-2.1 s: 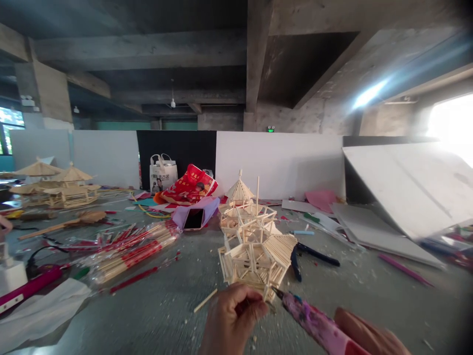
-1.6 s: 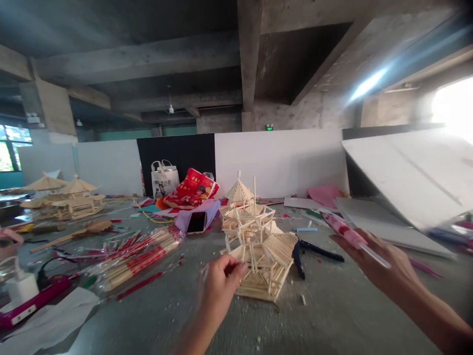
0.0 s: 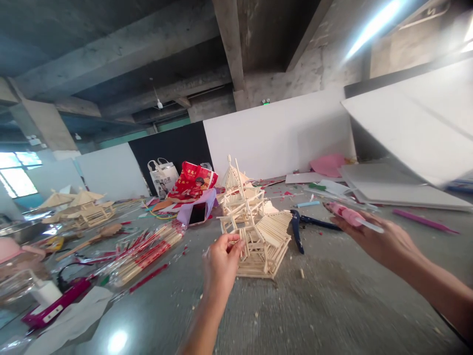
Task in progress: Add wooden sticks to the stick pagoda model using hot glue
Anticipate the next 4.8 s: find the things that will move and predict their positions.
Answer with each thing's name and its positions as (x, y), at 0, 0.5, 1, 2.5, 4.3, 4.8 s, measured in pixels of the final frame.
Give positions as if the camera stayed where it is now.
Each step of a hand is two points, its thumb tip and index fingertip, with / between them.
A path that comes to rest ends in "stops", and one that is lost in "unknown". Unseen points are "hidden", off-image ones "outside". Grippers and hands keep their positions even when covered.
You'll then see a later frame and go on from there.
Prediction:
pink hot glue gun: (353, 218) (354, 219) (351, 220) (298, 304) (280, 285) (327, 274)
left hand: (241, 239)/(240, 240) (243, 238)/(242, 240) (243, 238)/(242, 238) (240, 252)/(240, 242) (238, 253)/(240, 242) (236, 255)/(240, 245)
right hand: (337, 220)/(342, 211) (336, 221)/(341, 212) (336, 221)/(342, 213) (282, 310)/(294, 305) (271, 293)/(276, 296) unknown

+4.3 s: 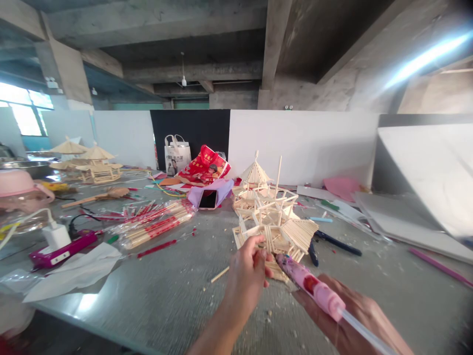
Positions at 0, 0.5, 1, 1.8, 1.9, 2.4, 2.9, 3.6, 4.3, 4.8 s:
pink hot glue gun: (318, 292) (362, 293) (400, 293) (413, 304) stops

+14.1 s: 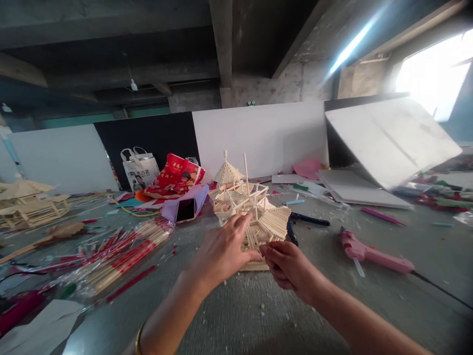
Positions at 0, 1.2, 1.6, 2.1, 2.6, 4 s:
left hand: (258, 252)/(255, 212) (251, 250)/(252, 219) (242, 263)/(246, 259) (241, 262)/(243, 263) (236, 269)/(239, 268) (237, 274)/(240, 269)
right hand: (261, 245)/(272, 258) (262, 249)/(267, 261) (262, 243)/(264, 263) (269, 249)/(276, 260) (263, 240)/(269, 248) (265, 245)/(259, 235)

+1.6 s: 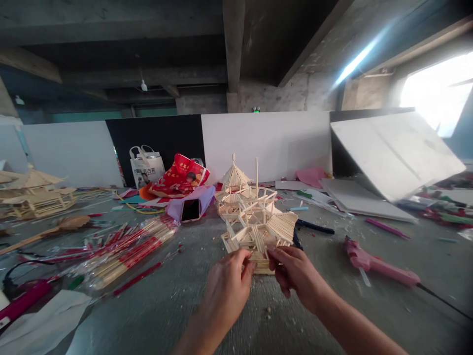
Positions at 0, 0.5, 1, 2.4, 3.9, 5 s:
left hand: (251, 264)/(255, 261) (250, 263)/(252, 265) (244, 270)/(247, 269) (245, 274)/(248, 270) (245, 278)/(250, 274) (246, 279)/(253, 274)
right hand: (271, 246)/(273, 266) (278, 252)/(285, 262) (271, 243)/(277, 251) (274, 248)/(269, 238) (264, 252)/(265, 244) (267, 253)/(267, 245)

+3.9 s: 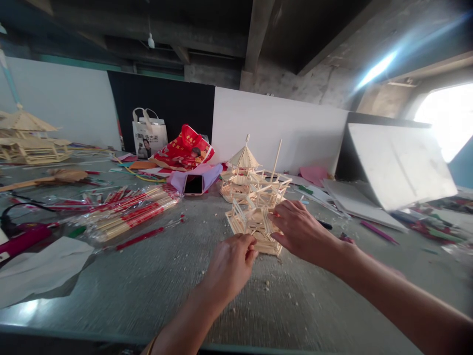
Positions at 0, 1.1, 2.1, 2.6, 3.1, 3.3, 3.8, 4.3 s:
right hand: (273, 232)/(275, 226) (275, 234)/(277, 226) (296, 264)/(295, 273) unknown

